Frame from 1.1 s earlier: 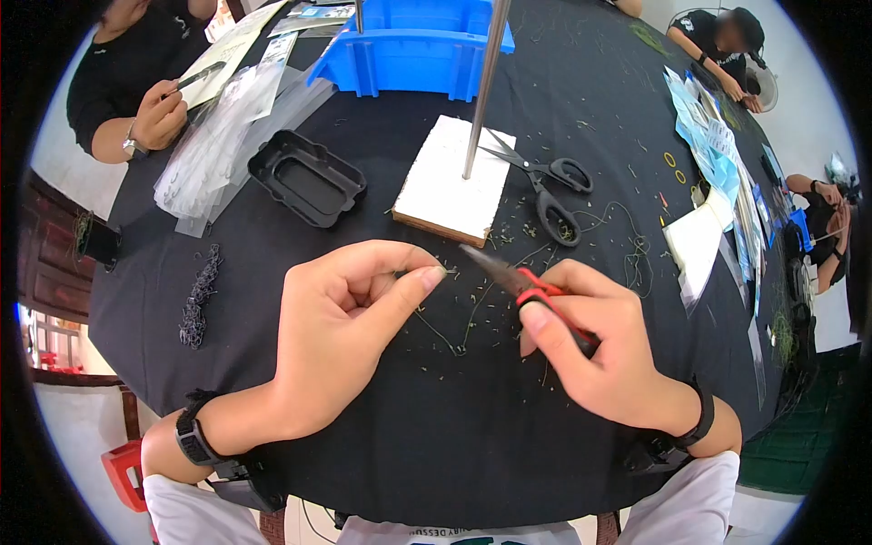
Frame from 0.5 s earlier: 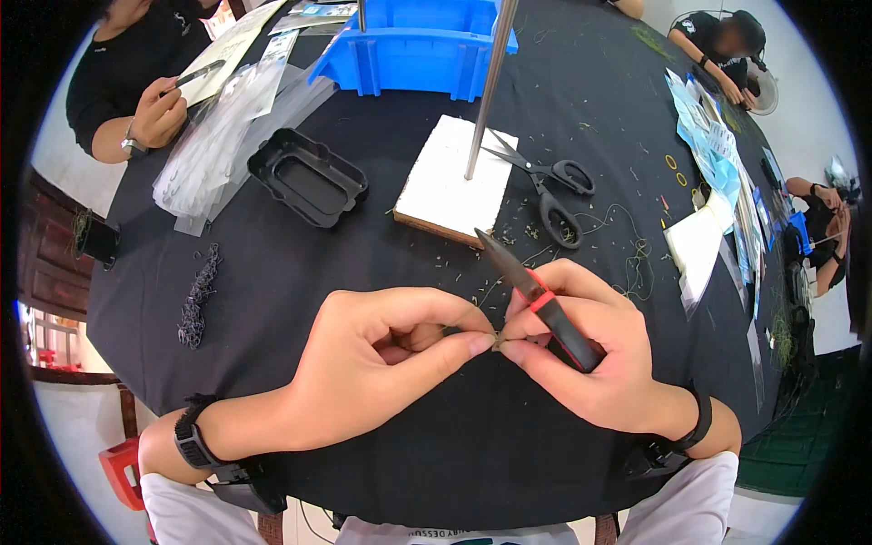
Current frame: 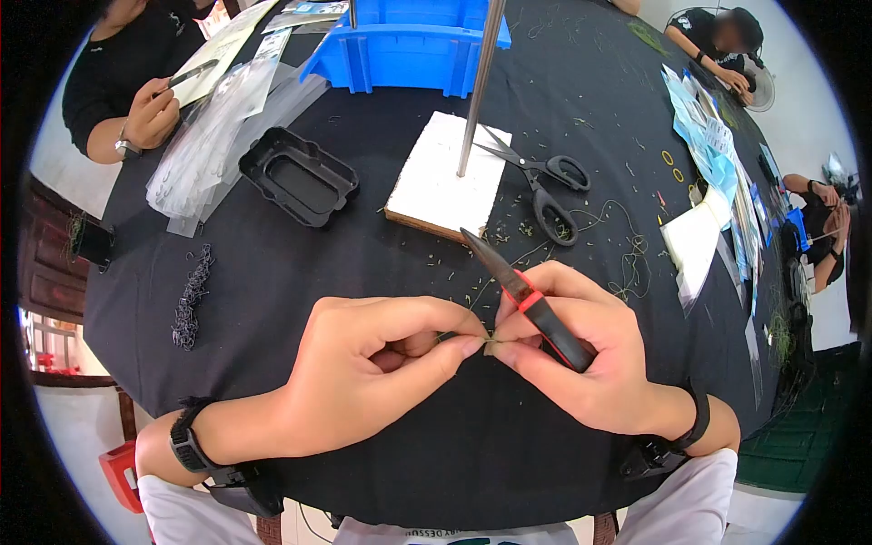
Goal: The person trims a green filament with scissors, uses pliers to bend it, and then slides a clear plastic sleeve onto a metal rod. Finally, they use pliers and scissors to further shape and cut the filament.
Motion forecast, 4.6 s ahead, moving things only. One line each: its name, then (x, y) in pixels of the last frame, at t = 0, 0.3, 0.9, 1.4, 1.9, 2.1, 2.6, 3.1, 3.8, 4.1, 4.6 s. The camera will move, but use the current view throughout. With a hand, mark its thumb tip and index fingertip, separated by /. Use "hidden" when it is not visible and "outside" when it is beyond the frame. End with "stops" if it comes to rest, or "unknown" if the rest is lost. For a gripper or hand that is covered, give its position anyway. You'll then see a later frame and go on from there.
red-handled pliers: (533, 300) (531, 296) (529, 271) (522, 252) stops
black scissors: (535, 172) (535, 172) (535, 172) (537, 175) (534, 307) (529, 314) (531, 375) (525, 368) (528, 361) (541, 380) (529, 372)
thin green filament: (488, 342) (488, 339) (469, 314) (460, 294) (470, 326) (473, 343) (468, 350) (459, 348) (461, 343) (466, 356) (460, 346)
left hand: (461, 345)/(467, 333) (459, 340)/(466, 327) (455, 318)/(450, 317) (440, 297)/(439, 291) (449, 325)/(449, 321) (447, 341)/(449, 337) (429, 355)/(445, 337) (421, 350)/(432, 340) (426, 345)/(433, 333) (432, 360)/(440, 343) (425, 347)/(434, 331)
right hand: (510, 354)/(503, 344) (509, 351)/(502, 342) (512, 310)/(531, 279) (560, 220)/(580, 186) (559, 374)/(530, 322) (548, 396)/(521, 339) (543, 447)/(529, 378) (528, 425)/(543, 371) (530, 405)/(556, 367) (541, 429)/(567, 381) (531, 421)/(560, 375)

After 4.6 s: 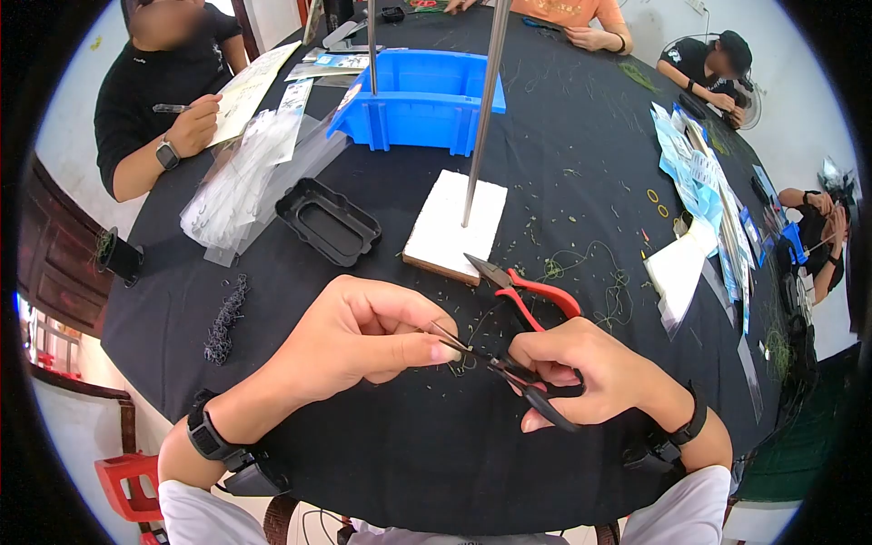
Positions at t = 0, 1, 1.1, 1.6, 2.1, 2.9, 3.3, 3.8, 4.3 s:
black scissors: (516, 375) (535, 350) (529, 373) (519, 368) (509, 362) (516, 346) (516, 345) (514, 339) (545, 299)
thin green filament: (463, 356) (461, 343) (461, 346) (457, 346) (462, 342) (456, 339) (455, 337) (449, 325) (450, 318)
left hand: (437, 356)/(444, 345) (438, 343)/(438, 337) (440, 344)/(440, 338) (444, 341)/(437, 340) (442, 334)/(440, 337) (432, 338)/(438, 331) (433, 334)/(437, 336) (434, 320)/(428, 339) (430, 317)/(431, 327)
right hand: (522, 421)/(545, 383) (538, 413)/(552, 379) (531, 431)/(548, 386) (525, 421)/(542, 381) (517, 403)/(537, 378) (535, 380)/(531, 339) (534, 370)/(534, 334) (528, 368)/(535, 336) (533, 349)/(565, 333)

